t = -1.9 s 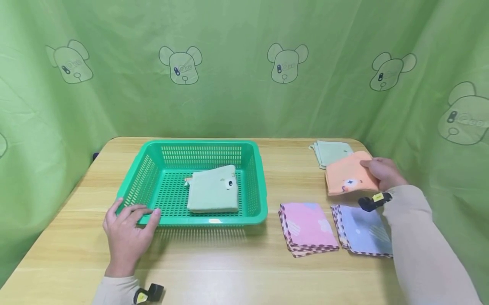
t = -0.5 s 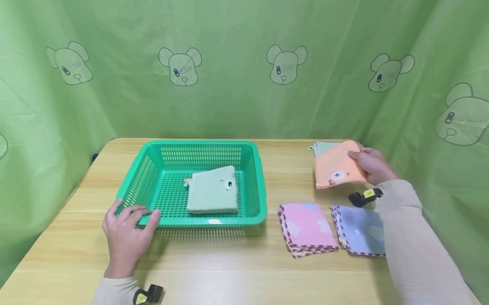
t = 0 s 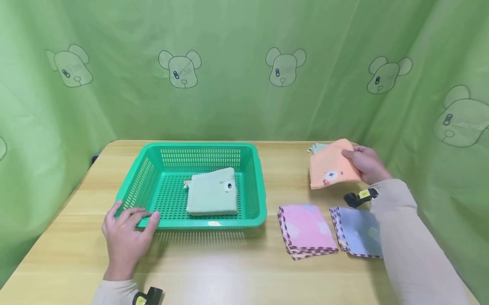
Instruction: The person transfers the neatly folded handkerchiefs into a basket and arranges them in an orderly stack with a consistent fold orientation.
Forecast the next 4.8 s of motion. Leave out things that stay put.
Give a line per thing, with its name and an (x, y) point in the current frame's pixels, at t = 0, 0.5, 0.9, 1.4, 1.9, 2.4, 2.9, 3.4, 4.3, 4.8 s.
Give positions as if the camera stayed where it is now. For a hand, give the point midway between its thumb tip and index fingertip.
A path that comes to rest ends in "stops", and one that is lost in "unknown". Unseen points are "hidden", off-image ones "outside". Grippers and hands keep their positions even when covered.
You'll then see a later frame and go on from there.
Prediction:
folded orange bear handkerchief: (334, 164) (327, 160) (323, 159) (318, 156) (313, 153) (306, 151) (300, 149) (295, 148) (285, 147) (278, 147)
right hand: (350, 150) (344, 145) (341, 143) (337, 140) (332, 136) (325, 134) (319, 132) (314, 130) (305, 129) (297, 129)

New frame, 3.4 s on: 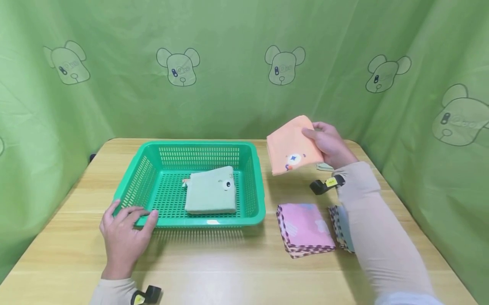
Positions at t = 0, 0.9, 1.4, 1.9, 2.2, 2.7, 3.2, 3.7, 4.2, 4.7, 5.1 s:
folded orange bear handkerchief: (293, 147) (284, 145) (276, 146) (268, 147) (264, 148) (258, 148) (250, 150) (243, 153) (238, 155) (231, 158) (226, 161)
right hand: (313, 129) (304, 127) (296, 128) (288, 130) (285, 131) (279, 130) (271, 133) (264, 136) (259, 138) (253, 141) (248, 143)

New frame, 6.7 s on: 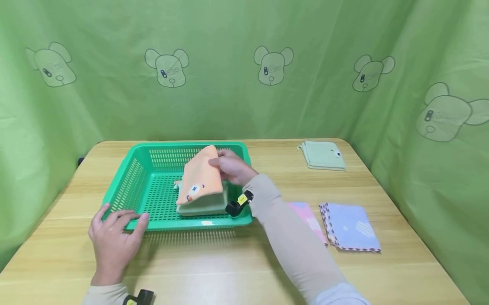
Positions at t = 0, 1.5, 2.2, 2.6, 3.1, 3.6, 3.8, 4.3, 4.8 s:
folded orange bear handkerchief: (200, 176) (199, 182) (202, 190) stops
right hand: (221, 159) (218, 166) (229, 176) (232, 173) (234, 170) (237, 159) (238, 158) (234, 153) (254, 136)

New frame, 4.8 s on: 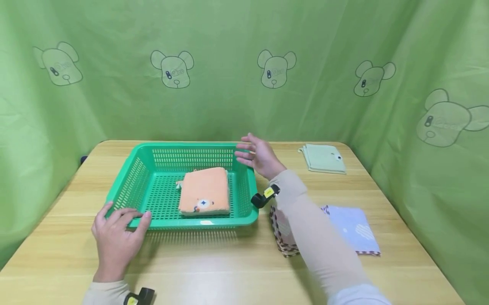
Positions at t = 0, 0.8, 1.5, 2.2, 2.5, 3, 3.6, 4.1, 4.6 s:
folded light green handkerchief: (324, 158) (324, 158) (324, 158) (325, 156) (319, 163) (315, 166) (311, 167) (304, 162) (302, 157)
right hand: (256, 137) (292, 142) (325, 160) (331, 172) (331, 168) (336, 172) (334, 170) (326, 162) (323, 157)

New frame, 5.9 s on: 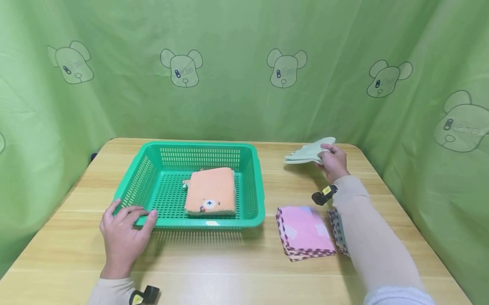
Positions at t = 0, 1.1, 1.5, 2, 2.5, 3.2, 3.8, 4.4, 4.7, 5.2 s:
folded light green handkerchief: (310, 152) (310, 150) (309, 149) (307, 147) (305, 146) (302, 144) (298, 141) (294, 140) (291, 139) (285, 139)
right hand: (329, 150) (329, 146) (329, 145) (327, 143) (328, 140) (325, 137) (321, 134) (317, 131) (315, 131) (310, 130)

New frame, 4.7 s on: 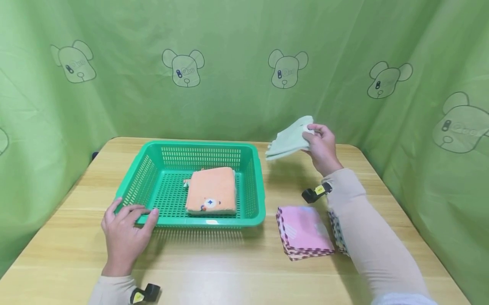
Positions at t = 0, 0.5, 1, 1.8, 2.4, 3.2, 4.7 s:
folded light green handkerchief: (291, 140) (286, 139) (281, 138) (274, 138) (268, 139) (256, 144) (242, 150)
right hand: (315, 131) (310, 130) (307, 129) (299, 129) (294, 129) (283, 133) (267, 139)

